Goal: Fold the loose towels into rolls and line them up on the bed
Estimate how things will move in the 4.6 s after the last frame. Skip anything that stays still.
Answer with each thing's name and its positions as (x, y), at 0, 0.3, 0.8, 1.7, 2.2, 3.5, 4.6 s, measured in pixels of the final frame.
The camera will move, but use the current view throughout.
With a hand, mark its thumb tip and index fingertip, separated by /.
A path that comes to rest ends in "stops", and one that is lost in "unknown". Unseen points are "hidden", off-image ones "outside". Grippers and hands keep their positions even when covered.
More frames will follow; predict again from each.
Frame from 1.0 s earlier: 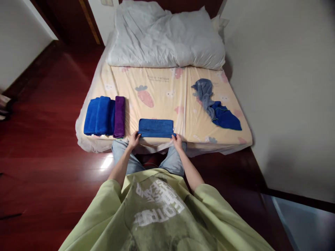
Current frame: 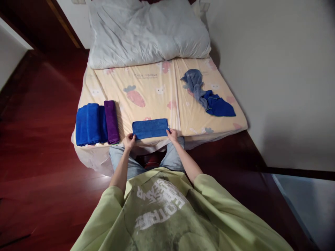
left hand: (135, 135)/(134, 135) (135, 135)/(134, 135) (135, 135)/(133, 133) (135, 134)/(136, 133) (138, 140)/(140, 133) (134, 126)/(134, 128) (139, 130)/(142, 126)
right hand: (166, 129)/(167, 132) (166, 130)/(167, 133) (166, 130)/(168, 129) (167, 130)/(168, 129) (168, 136)/(163, 131) (165, 121)/(165, 122) (165, 127)/(161, 123)

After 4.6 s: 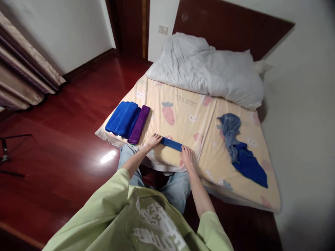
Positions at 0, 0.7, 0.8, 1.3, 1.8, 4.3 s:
small teal-blue towel: (171, 144) (155, 148) (149, 139) (134, 123) stops
grey-blue towel: (230, 131) (230, 131) (230, 131) (230, 131) (230, 131) (213, 144)
left hand: (159, 142)/(162, 139) (146, 163)/(150, 159) (142, 155)/(146, 153) (134, 141)/(139, 139) (134, 151)/(138, 146) (149, 169)/(146, 168)
right hand: (183, 152)/(181, 147) (171, 136)/(166, 136) (164, 126)/(160, 126) (146, 133)/(140, 123) (162, 151)/(160, 146) (184, 158)/(184, 156)

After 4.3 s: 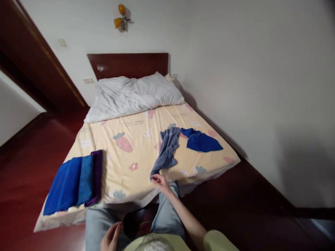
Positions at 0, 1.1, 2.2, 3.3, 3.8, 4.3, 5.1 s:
grey-blue towel: (167, 150) (147, 181) (135, 186) (94, 220) (121, 188) (129, 186) (136, 195)
left hand: (121, 226)/(122, 224) (121, 220)/(123, 217) (118, 243)/(124, 236) outside (25, 193)/(29, 194) (44, 167)/(45, 167) (37, 179)/(39, 177)
right hand: (151, 181)/(151, 178) (155, 199)/(152, 200) (135, 210)/(130, 206) (182, 167)/(180, 165) (197, 153)/(199, 152) (226, 152)/(224, 154) (252, 155)/(243, 155)

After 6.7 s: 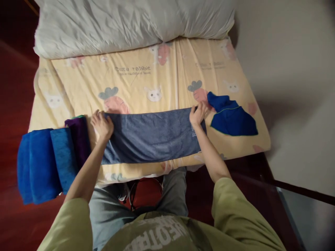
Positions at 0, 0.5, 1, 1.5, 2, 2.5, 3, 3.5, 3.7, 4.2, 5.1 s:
left hand: (111, 118)/(107, 112) (143, 127)/(141, 117) (119, 116)/(110, 109) (152, 139)/(150, 128) (122, 145)/(116, 135) (104, 157)/(101, 149) (101, 166)/(104, 161) (119, 165)/(122, 161) (119, 165)/(124, 160) (119, 168)/(124, 165) (128, 134)/(122, 124)
right hand: (193, 106)/(194, 103) (157, 124)/(158, 115) (190, 112)/(196, 105) (155, 135)/(155, 125) (187, 138)/(191, 130) (206, 144)/(207, 138) (209, 147)/(210, 144) (191, 154)/(186, 153) (190, 154)/(185, 151) (188, 154)/(185, 155) (165, 144)/(168, 133)

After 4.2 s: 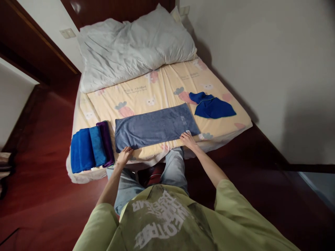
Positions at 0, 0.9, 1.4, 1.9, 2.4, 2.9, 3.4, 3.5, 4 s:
left hand: (131, 153)/(134, 152) (135, 130)/(130, 124) (125, 124)/(122, 121) (116, 120)/(116, 120) (131, 125)/(126, 121) (129, 125)/(123, 121) (125, 139)/(120, 134) (125, 141)/(119, 136) (121, 152)/(119, 145)
right hand: (181, 139)/(180, 140) (162, 133)/(163, 125) (163, 133)/(163, 125) (163, 133)/(163, 125) (166, 121)/(168, 115) (179, 106)/(183, 102) (184, 125)/(186, 119) (186, 126)/(188, 120) (182, 138)/(185, 133)

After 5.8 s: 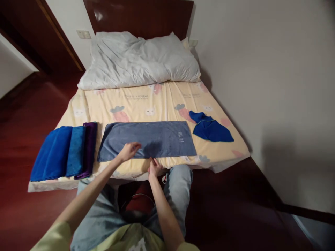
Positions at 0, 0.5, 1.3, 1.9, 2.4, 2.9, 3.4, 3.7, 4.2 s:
grey-blue towel: (148, 139) (153, 139) (148, 135) (151, 91) (155, 109) (141, 115) (128, 162) (126, 126) (133, 132)
left hand: (140, 146)/(142, 147) (152, 123)/(151, 123) (149, 96)/(146, 95) (69, 18)/outside (68, 41)/(61, 26) (48, 59)/(50, 56) (71, 131)/(72, 128) (73, 85)/(71, 88) (107, 149)/(107, 147)
right hand: (152, 156)/(152, 155) (151, 156)/(151, 159) (178, 152)/(179, 154) (278, 54)/(289, 51) (305, 26)/(297, 47) (266, 84)/(277, 84) (186, 133)/(191, 129) (169, 92)/(176, 95) (159, 145)/(163, 144)

